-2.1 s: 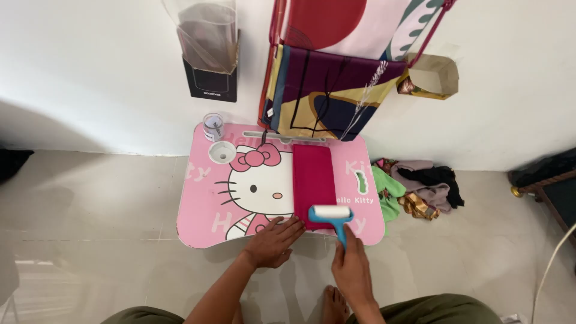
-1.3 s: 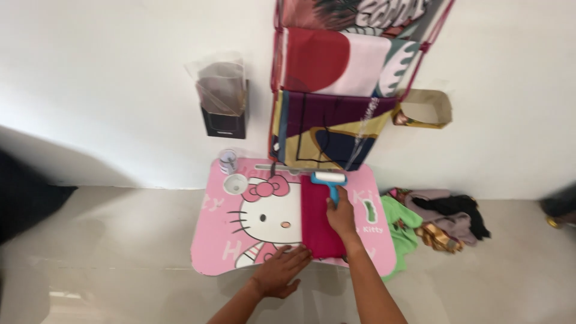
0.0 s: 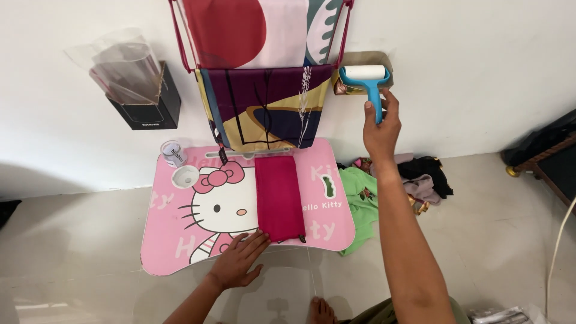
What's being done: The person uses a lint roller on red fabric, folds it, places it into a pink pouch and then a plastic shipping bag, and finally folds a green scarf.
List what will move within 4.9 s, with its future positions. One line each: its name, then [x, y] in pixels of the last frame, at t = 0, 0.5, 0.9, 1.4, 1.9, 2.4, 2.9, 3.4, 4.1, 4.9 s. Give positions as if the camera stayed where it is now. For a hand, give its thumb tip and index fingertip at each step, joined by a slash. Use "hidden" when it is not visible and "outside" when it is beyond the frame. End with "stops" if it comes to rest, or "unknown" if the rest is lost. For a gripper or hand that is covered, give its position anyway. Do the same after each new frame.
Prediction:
clear plastic bag: hidden hidden hidden hidden [100, 50] [271, 190] [281, 205] [281, 202] [281, 201] [230, 213]
left hand: [261, 264]/[269, 239] [263, 262]/[271, 236] [260, 243]/[268, 229] [145, 113]/[137, 103] [84, 13]/[74, 21] [245, 198]/[243, 200] [257, 226]/[256, 220] [260, 223]/[256, 217] [258, 224]/[251, 214] [207, 224]/[203, 216]
right hand: [368, 105]/[383, 90] [425, 170]/[422, 155] [347, 181]/[347, 200] [327, 178]/[336, 185] [326, 182]/[330, 183] [316, 142]/[270, 164] [304, 179]/[305, 177] [309, 170]/[310, 175] [307, 193]/[315, 170] [301, 206]/[294, 184]

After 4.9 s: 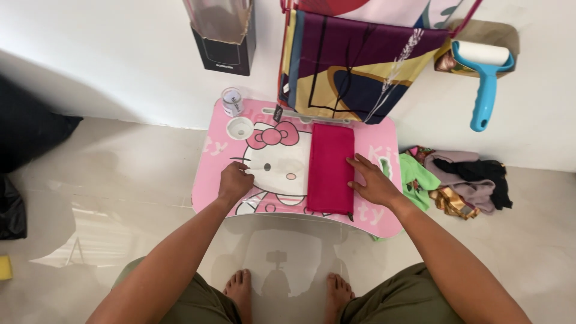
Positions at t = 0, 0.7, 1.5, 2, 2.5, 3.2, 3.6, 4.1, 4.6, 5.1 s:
folded red fabric: [331, 168] [331, 168] [331, 168] [331, 168] [331, 168] [331, 168] [334, 177] [335, 188] [343, 179] [339, 171]
clear plastic bag: [275, 173] [261, 176] stops
white hijabku label card: hidden hidden hidden hidden [229, 89] [249, 163] [246, 166] [242, 169] stops
left hand: [249, 178]/[246, 170] [227, 98]/[226, 99] [226, 94]/[226, 96] [225, 89]/[225, 91] [221, 87]/[221, 84] [242, 167]/[240, 152] [259, 181]/[257, 172] [311, 220]/[333, 191] [326, 206]/[325, 202] [325, 176]/[318, 187]
right hand: [350, 183]/[347, 160] [347, 187]/[348, 157] [349, 187]/[351, 157] [352, 189]/[354, 160] [352, 187]/[355, 157] [330, 233]/[329, 187] [339, 227]/[328, 199] [350, 232]/[334, 213] [361, 186]/[351, 184] [353, 170]/[362, 164]

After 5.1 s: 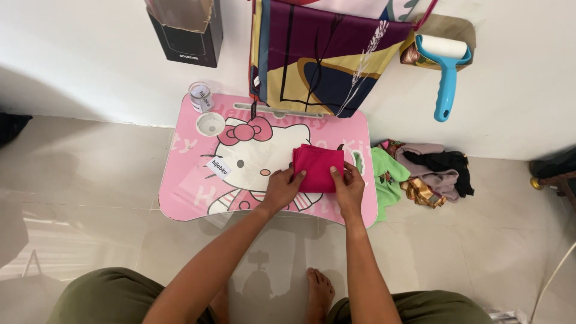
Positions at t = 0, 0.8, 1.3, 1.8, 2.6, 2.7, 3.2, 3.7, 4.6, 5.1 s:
blue lint roller: [446, 63] [446, 63] [446, 63] [446, 63] [443, 70] [456, 63] [319, 173] [310, 155] [317, 171] [304, 159]
left hand: [304, 174]/[297, 185] [300, 174]/[292, 166] [302, 181]/[309, 169] [298, 179]/[298, 159] [298, 181]/[290, 158] [299, 186]/[295, 163] [319, 218]/[318, 194] [324, 223]/[318, 194] [320, 224]/[318, 193] [317, 225]/[320, 198]
right hand: [332, 168]/[340, 161] [330, 162]/[342, 157] [330, 164]/[330, 156] [329, 166]/[338, 156] [439, 94]/[462, 77] [453, 92]/[471, 74] [323, 195]/[327, 175] [315, 172]/[320, 158] [325, 194]/[326, 177] [308, 180]/[312, 164]

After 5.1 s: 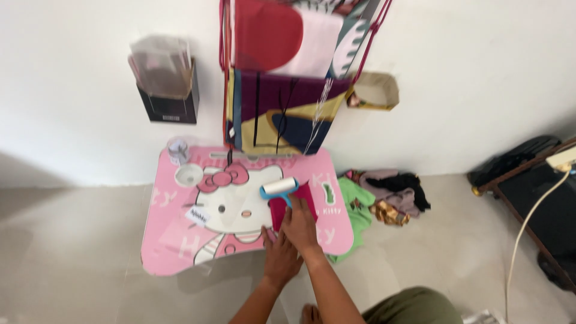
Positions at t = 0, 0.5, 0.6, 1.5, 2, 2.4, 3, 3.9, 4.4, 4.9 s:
blue lint roller: [282, 192] [394, 123] [385, 104] stops
white hijabku label card: [197, 216] [197, 216] [197, 216] [197, 216] [197, 216] [200, 212] [203, 215] [294, 204] [295, 195] [296, 194]
left hand: [304, 252]/[302, 225] [297, 254]/[296, 224] [296, 255]/[296, 224] [297, 256]/[297, 221] [268, 229]/[268, 221] [205, 215]/[190, 208] [202, 218]/[198, 196] [284, 205]/[282, 197] [288, 195]/[288, 191] [285, 193]/[282, 189]
right hand: [289, 210]/[290, 195] [385, 145]/[398, 134] [380, 127]/[390, 111] [368, 200]/[366, 201] [342, 239]/[337, 234] [339, 234]/[335, 229] [340, 232]/[334, 224] [301, 205]/[299, 187] [298, 192]/[294, 189] [299, 189]/[297, 186]

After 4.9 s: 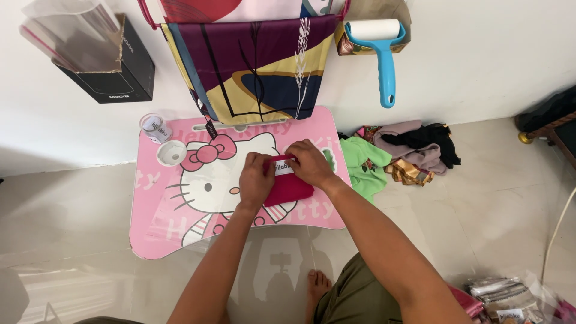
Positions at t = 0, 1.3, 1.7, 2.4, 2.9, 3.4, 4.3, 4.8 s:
folded red fabric: [287, 183] [285, 184] [285, 183] [287, 175] [280, 175] [282, 192] [275, 227] [249, 202]
left hand: [272, 165]/[269, 160] [279, 205]/[283, 186] [267, 212]/[279, 187] [270, 185]/[269, 170] [272, 168]/[265, 163] [279, 217]/[270, 217] [263, 208]/[261, 206] [233, 170]/[235, 163]
right hand: [289, 160]/[286, 156] [284, 208]/[283, 177] [296, 207]/[286, 189] [297, 180]/[295, 161] [290, 169]/[286, 162] [291, 186]/[288, 177] [285, 220]/[279, 209] [251, 210]/[243, 179]

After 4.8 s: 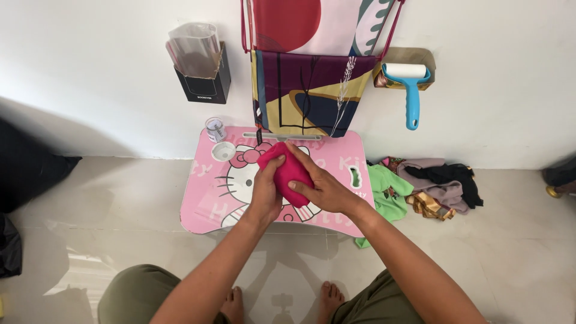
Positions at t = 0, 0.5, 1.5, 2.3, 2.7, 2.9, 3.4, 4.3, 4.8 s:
folded red fabric: [288, 175] [271, 171] hidden [325, 161] [325, 163] [326, 161] [326, 160] [304, 177] [304, 180]
clear plastic bag: [222, 193] [222, 193] [214, 193] [256, 180] [258, 183] [263, 179] [255, 159] [263, 157] [262, 160]
left hand: [275, 158]/[275, 157] [260, 142]/[270, 146] [197, 191]/[184, 190] [247, 176]/[242, 175] [252, 178]/[246, 172] [254, 172]/[253, 172] [252, 146]/[248, 147] [252, 140]/[252, 143] [256, 148]/[254, 149]
right hand: [286, 186]/[283, 163] [272, 179]/[260, 146] unknown

